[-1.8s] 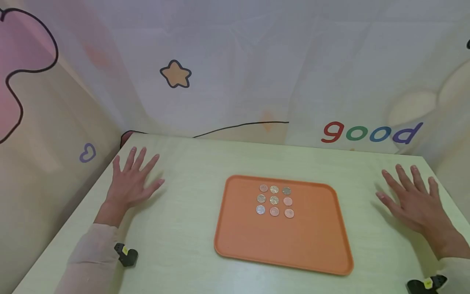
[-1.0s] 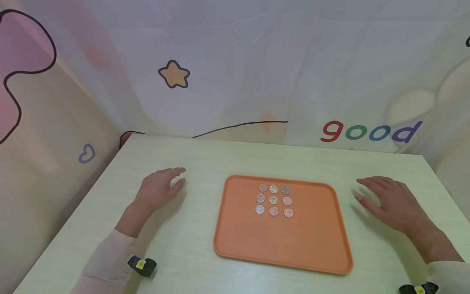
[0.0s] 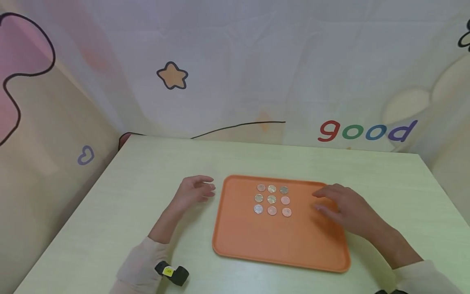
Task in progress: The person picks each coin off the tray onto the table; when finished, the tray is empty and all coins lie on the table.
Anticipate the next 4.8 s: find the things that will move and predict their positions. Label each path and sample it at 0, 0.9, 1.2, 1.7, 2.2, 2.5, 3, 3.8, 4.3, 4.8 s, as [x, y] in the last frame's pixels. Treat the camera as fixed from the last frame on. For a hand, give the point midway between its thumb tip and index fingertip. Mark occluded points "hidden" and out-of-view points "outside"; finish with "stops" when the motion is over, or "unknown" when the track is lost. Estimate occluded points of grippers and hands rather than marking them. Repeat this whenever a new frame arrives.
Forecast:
copper coin: [286, 212] [286, 212] [287, 212] [286, 211] [286, 211] [286, 211] [285, 212] [284, 210] [290, 201] [297, 199]
left hand: [217, 181] [226, 186] stops
right hand: [311, 199] [288, 208] [286, 209] [286, 208] [284, 207] [284, 207] [283, 209] [284, 205] [288, 197] [297, 193]

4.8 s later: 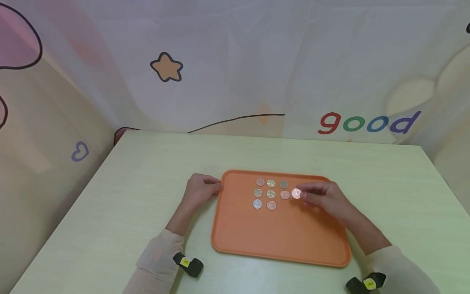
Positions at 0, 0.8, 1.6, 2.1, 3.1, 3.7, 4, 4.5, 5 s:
copper coin: [297, 194] [315, 182] [363, 184] [373, 193] [370, 191] stops
right hand: [296, 188] [312, 179] [360, 183] [370, 188] [370, 189] [370, 187] [362, 189] [329, 192] [303, 192]

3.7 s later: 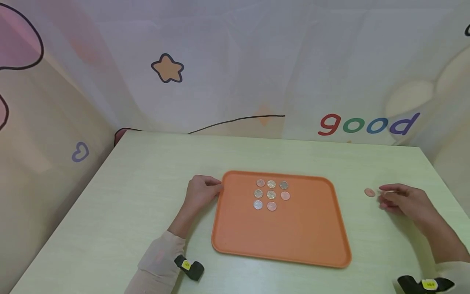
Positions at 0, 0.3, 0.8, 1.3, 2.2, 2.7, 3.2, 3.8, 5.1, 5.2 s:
copper coin: [285, 196] [285, 196] [285, 196] [285, 196] [285, 196] [285, 195] [286, 197] [293, 193] [326, 186] [328, 187]
right hand: [370, 188] [362, 190] [329, 192] [303, 193] [287, 192] [283, 192] [284, 194] [291, 188] [322, 182] [325, 182]

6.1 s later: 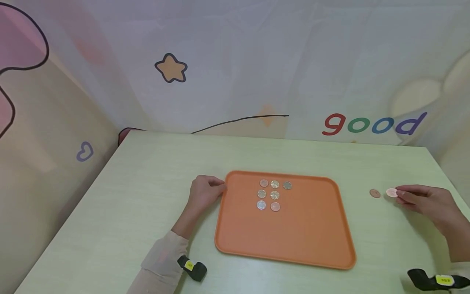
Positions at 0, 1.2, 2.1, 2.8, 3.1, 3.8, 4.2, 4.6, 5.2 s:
copper coin: [392, 193] hidden [366, 192] [366, 191] [364, 191] stops
right hand: [385, 188] [388, 191] [381, 191] [360, 188] [359, 188] [357, 187] [361, 189] [361, 187] [323, 191]

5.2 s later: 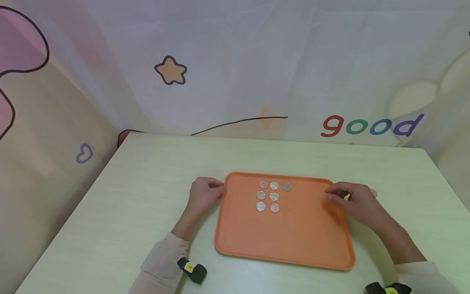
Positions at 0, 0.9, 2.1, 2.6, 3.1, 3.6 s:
right hand: [322, 192] [288, 185] [285, 181] [284, 184] [284, 183] [287, 180]

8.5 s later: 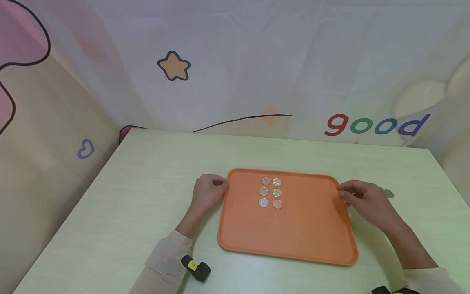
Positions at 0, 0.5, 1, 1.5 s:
right hand: [333, 188] [304, 198] [279, 202] [276, 200]

